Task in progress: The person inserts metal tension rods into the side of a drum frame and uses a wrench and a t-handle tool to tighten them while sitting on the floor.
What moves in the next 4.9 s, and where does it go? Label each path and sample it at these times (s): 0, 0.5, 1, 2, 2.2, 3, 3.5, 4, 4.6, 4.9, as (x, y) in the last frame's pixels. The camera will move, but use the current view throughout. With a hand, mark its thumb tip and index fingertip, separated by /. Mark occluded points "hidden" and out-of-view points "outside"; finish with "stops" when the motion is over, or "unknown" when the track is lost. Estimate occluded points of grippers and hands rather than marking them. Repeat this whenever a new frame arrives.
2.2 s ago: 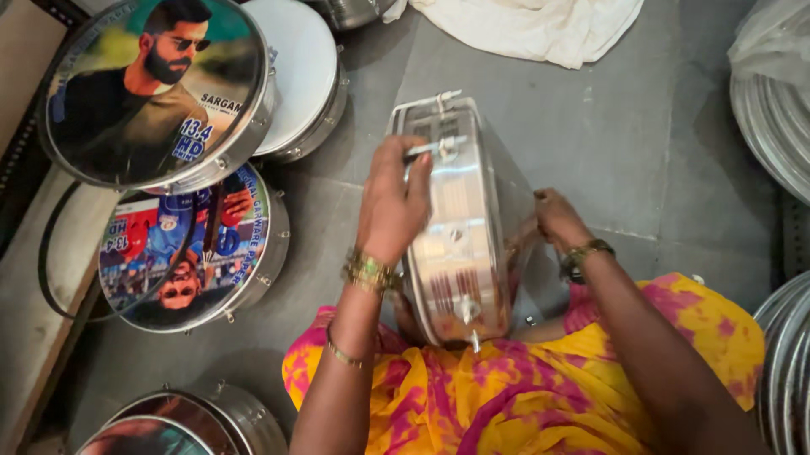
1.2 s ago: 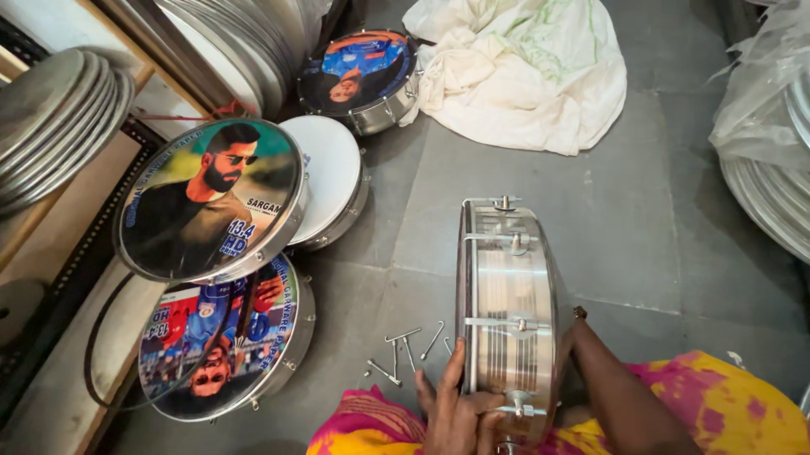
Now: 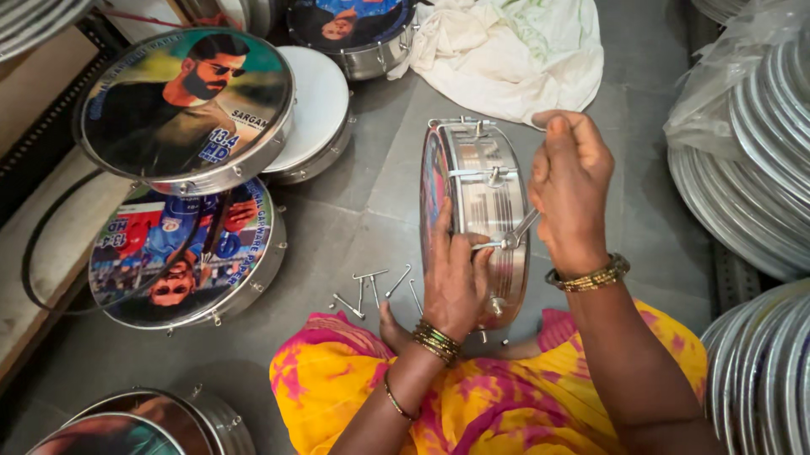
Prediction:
steel drum with tension rods: (475, 221) (461, 218) (459, 218) (458, 219) (458, 219) (464, 213) stops
small metal wrench: (529, 220) (483, 178) (521, 180) (496, 198) (493, 193) (529, 221) (502, 185) (511, 247) (502, 192) (495, 237)
left hand: (487, 250)/(481, 238) (476, 243)/(467, 233) (468, 243)/(458, 230) (469, 241)/(458, 231) (469, 241)/(461, 230) (467, 229)/(460, 218) (475, 235)/(466, 222) (469, 221)/(459, 207) (473, 234)/(465, 219) (467, 211)/(457, 200)
right hand: (556, 122)/(537, 130) (464, 173)/(462, 183) (530, 132)/(506, 119) (488, 163)/(487, 152) (480, 161)/(474, 153) (544, 218)/(553, 198) (491, 161)/(481, 149) (518, 262)/(514, 251) (494, 169)/(486, 154) (497, 271)/(488, 267)

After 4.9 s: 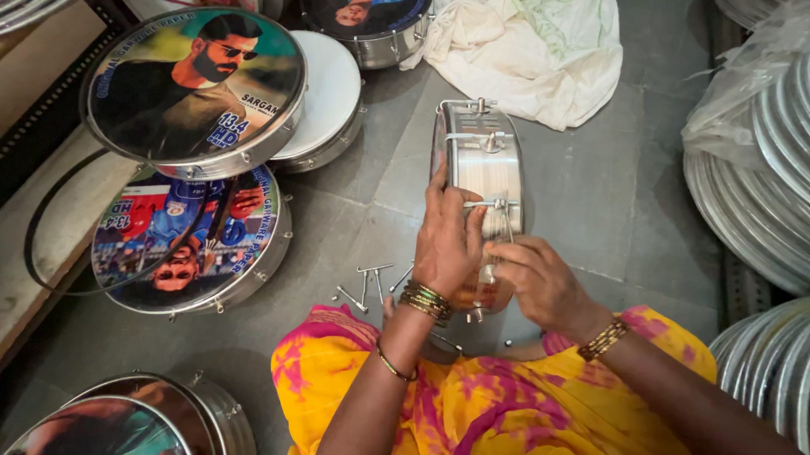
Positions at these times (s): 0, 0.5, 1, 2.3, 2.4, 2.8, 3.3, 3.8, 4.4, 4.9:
small metal wrench: (510, 235) (528, 177) (528, 180) (524, 247) (545, 262) (534, 174) (536, 157) (519, 223) (515, 179) (512, 258)
left hand: (481, 207)/(472, 196) (485, 223)/(477, 210) (491, 222)/(485, 208) (493, 209)/(486, 197) (489, 208)/(482, 194) (485, 214)/(478, 202) (480, 212)/(471, 201) (477, 208)/(468, 197) (474, 225)/(466, 213) (475, 216)/(463, 205)
right hand: (511, 269)/(503, 266) (532, 147)/(521, 126) (522, 151)/(516, 135) (517, 271)/(513, 264) (539, 257)/(534, 252) (532, 147)/(528, 129) (535, 130)/(534, 108) (516, 223)/(506, 216) (511, 148)/(502, 133) (503, 266)/(500, 259)

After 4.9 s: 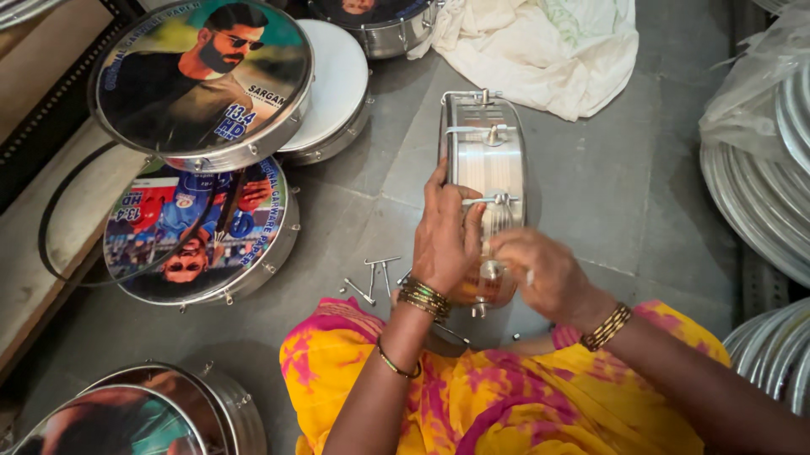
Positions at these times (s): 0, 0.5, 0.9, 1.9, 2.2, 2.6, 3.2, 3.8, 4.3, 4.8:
steel drum with tension rods: (483, 200) (492, 199) (497, 196) (508, 198) (504, 201) (499, 200) (489, 202) (489, 202) (485, 201) (496, 205)
small metal wrench: (518, 246) (536, 165) (547, 185) (550, 164) (570, 233) (609, 208) (558, 205) (543, 210) (521, 221) (539, 224)
left hand: (480, 204)/(468, 193) (486, 214)/(480, 203) (497, 212)/(490, 197) (500, 210)/(494, 197) (498, 210)/(490, 196) (492, 206)/(481, 197) (484, 211)/(475, 201) (482, 213)/(474, 200) (485, 209)/(474, 195) (496, 213)/(489, 198)
right hand: (508, 254)/(505, 247) (536, 132)/(528, 120) (540, 186)/(541, 162) (541, 164)/(541, 147) (561, 233)/(558, 215) (584, 227)/(574, 204) (540, 208)/(529, 203) (515, 217)/(507, 198) (510, 222)/(507, 186) (525, 217)/(525, 200)

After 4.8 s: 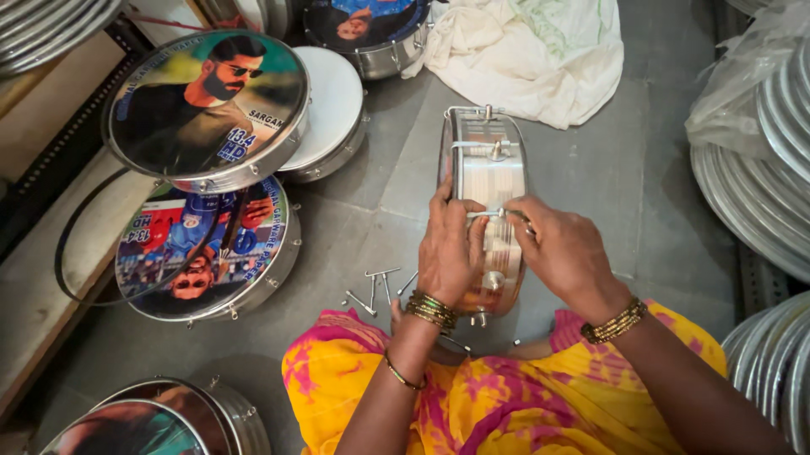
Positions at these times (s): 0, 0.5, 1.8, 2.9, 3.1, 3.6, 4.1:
small metal wrench: (524, 226) (521, 220) hidden (535, 225) (539, 229) (549, 239) (558, 249)
right hand: (509, 220)/(510, 204) (506, 223)/(513, 193) (515, 268)/(508, 205) (517, 225)/(527, 202) (517, 218)/(520, 199) (539, 222)/(538, 192) (531, 208)/(521, 209)

